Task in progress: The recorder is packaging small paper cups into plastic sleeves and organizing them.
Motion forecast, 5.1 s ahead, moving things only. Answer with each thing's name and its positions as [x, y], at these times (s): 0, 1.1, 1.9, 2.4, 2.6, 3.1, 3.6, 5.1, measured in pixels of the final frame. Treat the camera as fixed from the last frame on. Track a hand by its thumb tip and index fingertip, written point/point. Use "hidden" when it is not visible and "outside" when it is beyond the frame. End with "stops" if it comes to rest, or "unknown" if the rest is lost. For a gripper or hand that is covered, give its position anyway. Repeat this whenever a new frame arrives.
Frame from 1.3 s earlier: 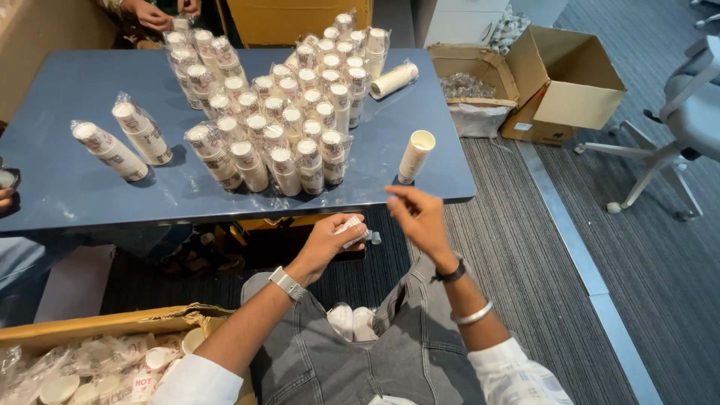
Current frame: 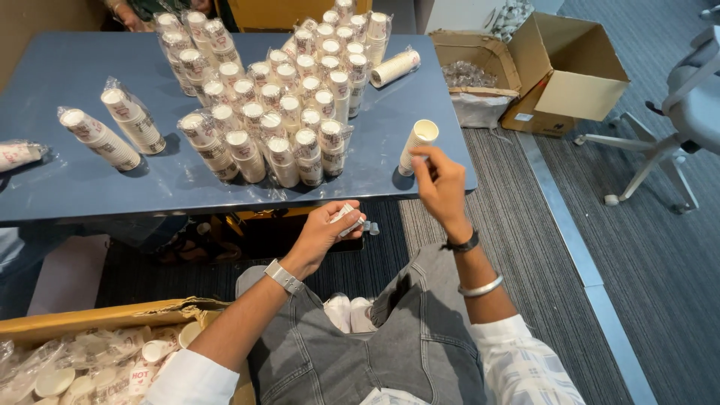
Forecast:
stack of white paper cups: [416, 147] [416, 147] [416, 147] [416, 147] [416, 147] [413, 144] [415, 179] [338, 273]
small white paper cup: [347, 219] [347, 217] [363, 195] hidden hidden hidden hidden hidden
small white paper cup: [424, 132] [435, 112] [371, 188] [432, 116] [427, 128] hidden hidden hidden
left hand: [356, 211]/[358, 205] [353, 207]/[360, 202] [347, 199]/[357, 195] [347, 199]/[356, 204] [346, 200]/[355, 204] [355, 185]/[362, 183] [383, 162]/[388, 158] outside
right hand: [413, 159]/[411, 151] [444, 121]/[446, 118] [379, 202]/[376, 197] [443, 125]/[438, 117] [441, 131]/[439, 116] [425, 126]/[406, 133] [430, 182]/[409, 163] [337, 259]/[323, 267]

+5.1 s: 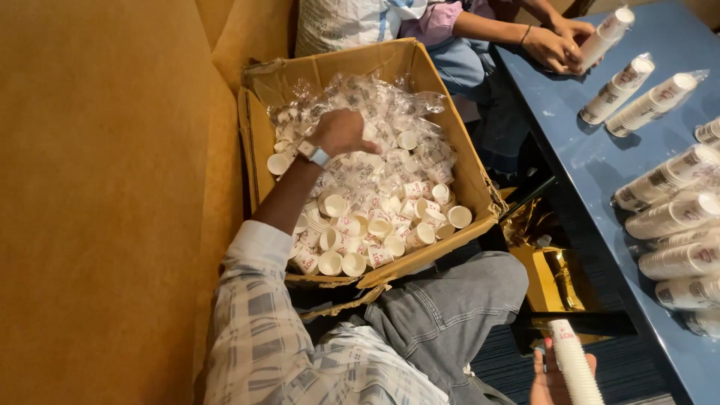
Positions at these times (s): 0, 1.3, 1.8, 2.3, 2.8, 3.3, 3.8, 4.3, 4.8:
stack of white paper cups: [575, 364] [564, 369] [563, 364] [581, 387] outside outside outside outside outside
clear plastic sleeve: hidden [384, 113] [394, 108] [466, 174] outside outside outside outside outside
left hand: [377, 155]/[347, 147] [372, 125]/[364, 117] [376, 137]/[376, 134] [437, 188]/[448, 176] [688, 343]/outside outside outside outside outside
right hand: [594, 361]/[572, 343] [584, 374]/[567, 347] [589, 363]/[565, 342] outside/[589, 371] outside outside outside outside outside

